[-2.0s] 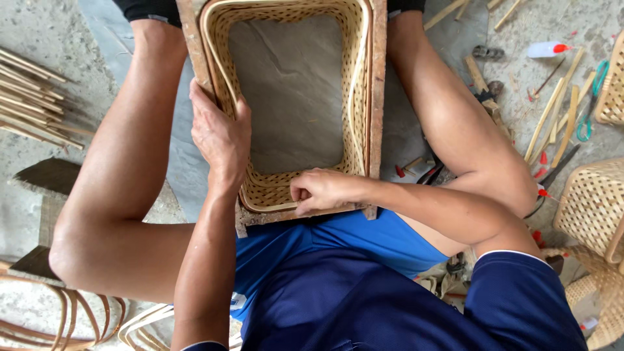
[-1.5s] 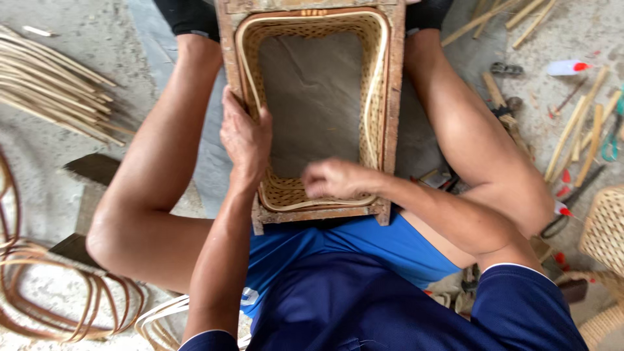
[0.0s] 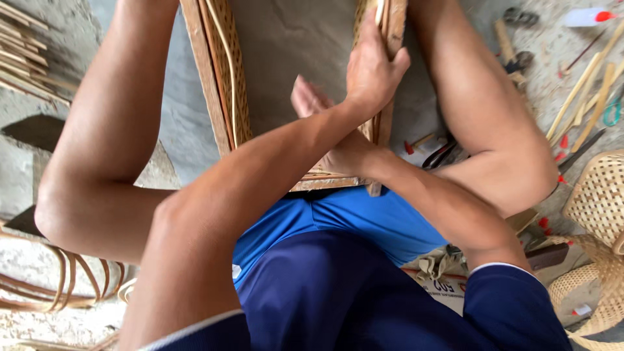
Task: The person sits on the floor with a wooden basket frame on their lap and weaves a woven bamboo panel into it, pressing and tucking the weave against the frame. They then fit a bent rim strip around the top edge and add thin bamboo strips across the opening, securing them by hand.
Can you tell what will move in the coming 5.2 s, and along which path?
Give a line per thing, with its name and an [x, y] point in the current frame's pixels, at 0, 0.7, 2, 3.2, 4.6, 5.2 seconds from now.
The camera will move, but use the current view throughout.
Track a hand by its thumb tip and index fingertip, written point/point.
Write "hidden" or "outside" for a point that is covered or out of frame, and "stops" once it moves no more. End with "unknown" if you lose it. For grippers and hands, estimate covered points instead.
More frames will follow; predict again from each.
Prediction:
wooden frame with woven basket: [297, 73] [291, 56] [301, 83] [300, 48] [299, 72] [303, 82]
pale bent rim strip: [374, 59] [362, 56] [377, 79] [380, 16] [376, 70] [380, 73]
left hand: [402, 49]/[368, 3] [252, 57]/[158, 11] [241, 63]/[198, 35] [399, 54]/[365, 1] [238, 65]/[184, 28] [241, 70]/[191, 32]
right hand: [299, 164]/[293, 133] [297, 182]/[298, 173] [315, 164]/[294, 121] [305, 167]/[301, 162] [310, 172]/[308, 166] [323, 146]/[310, 112]

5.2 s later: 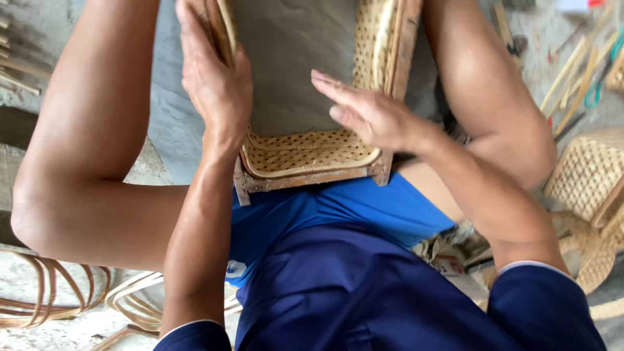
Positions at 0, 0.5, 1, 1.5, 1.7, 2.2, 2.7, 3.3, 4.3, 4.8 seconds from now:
wooden frame with woven basket: [304, 63] [297, 44] [297, 42] [304, 50] [304, 50] [298, 49] [303, 56] [258, 63] [310, 60] [294, 77]
pale bent rim strip: [380, 54] [371, 39] [368, 33] [366, 43] [369, 32] [368, 41] [377, 57] [378, 90] stops
left hand: [234, 51]/[178, 6] [235, 51]/[172, 4] [237, 44]/outside [286, 80]/[290, 73] [258, 52]/[250, 36] [234, 71]/[227, 32] [243, 74]/[236, 54] [263, 161]/[267, 153] [283, 128]/[289, 129] [312, 186]/[306, 170]
right hand: [326, 131]/[312, 95] [315, 160]/[313, 158] [312, 105]/[332, 105] [413, 94]/[416, 79] [366, 50]/[364, 35] outside outside [520, 216]/[520, 213] [552, 145]/[542, 141] unknown

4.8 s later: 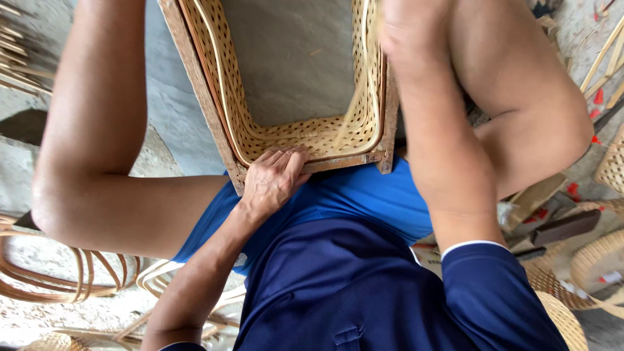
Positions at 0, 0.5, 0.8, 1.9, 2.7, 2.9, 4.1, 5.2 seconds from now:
wooden frame with woven basket: [288, 59] [297, 71] [260, 31] [329, 165] [266, 96] stops
pale thin bamboo strip: hidden [406, 86] [397, 102] hidden hidden hidden [14, 45] outside
left hand: [310, 176]/[303, 158] [306, 170]/[299, 161] [306, 179]/[311, 165] outside unknown

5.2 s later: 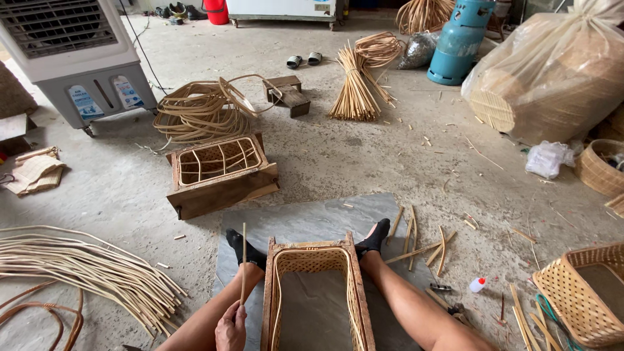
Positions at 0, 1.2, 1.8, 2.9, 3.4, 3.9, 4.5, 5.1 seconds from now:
wooden frame with woven basket: [314, 300] [314, 300] [314, 300] [287, 317] [294, 314] [307, 318] [313, 333] [313, 341]
pale thin bamboo strip: [244, 271] hidden hidden hidden hidden outside stops
left hand: [246, 297]/[241, 291] [241, 214]/[258, 236] [226, 221]/[249, 235] outside outside outside outside outside
right hand: [351, 270]/[347, 266] [347, 269]/[344, 264] [348, 272]/[345, 265] outside outside outside outside outside

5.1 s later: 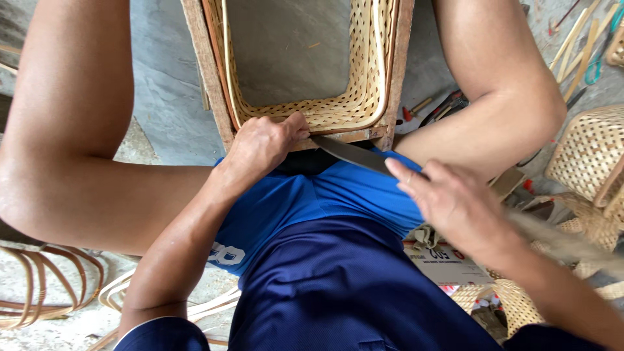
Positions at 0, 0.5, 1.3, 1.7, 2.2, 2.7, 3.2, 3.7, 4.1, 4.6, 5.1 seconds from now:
wooden frame with woven basket: [302, 54] [301, 55] outside outside outside [300, 27] outside outside outside outside outside
long knife with wooden handle: [449, 195] [428, 206] [511, 87] [556, 22] stops
pale thin bamboo strip: [203, 88] [203, 88] [203, 88] outside outside outside outside outside outside outside [318, 15]
left hand: [304, 133]/[296, 128] [303, 155]/[292, 132] [127, 31]/[140, 34] [203, 48]/[202, 52] [294, 128]/[285, 117] [308, 147]/[304, 133] [326, 157]/[315, 137] [330, 131]/[316, 136] [330, 130]/[316, 136] [331, 125]/[320, 127] [315, 138]/[303, 140]
right hand: [403, 192]/[390, 161] [385, 199]/[380, 174] [524, 105]/[543, 80] [495, 91]/[510, 76] [539, 17]/outside unknown

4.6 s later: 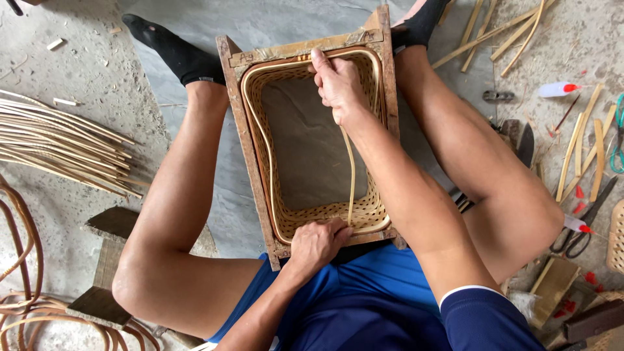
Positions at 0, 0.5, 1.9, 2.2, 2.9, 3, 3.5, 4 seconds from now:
wooden frame with woven basket: [314, 144] [310, 150] [321, 146] [321, 159] [325, 169] [325, 152] [322, 141] [323, 139]
pale thin bamboo strip: [347, 141] [332, 157] [341, 170] stops
yellowish thin bamboo strip: [599, 160] [599, 160] hidden [503, 210] [335, 166] [331, 159] [330, 143] [323, 135]
left hand: [350, 229]/[342, 229] [338, 239]/[330, 239] [315, 252]/[311, 232] [318, 250]/[315, 232] [324, 252]/[321, 237] [326, 250]/[323, 236] [324, 249]/[323, 230] [329, 222]/[320, 225]
right hand: [314, 48]/[311, 70] [318, 88]/[302, 109] unknown

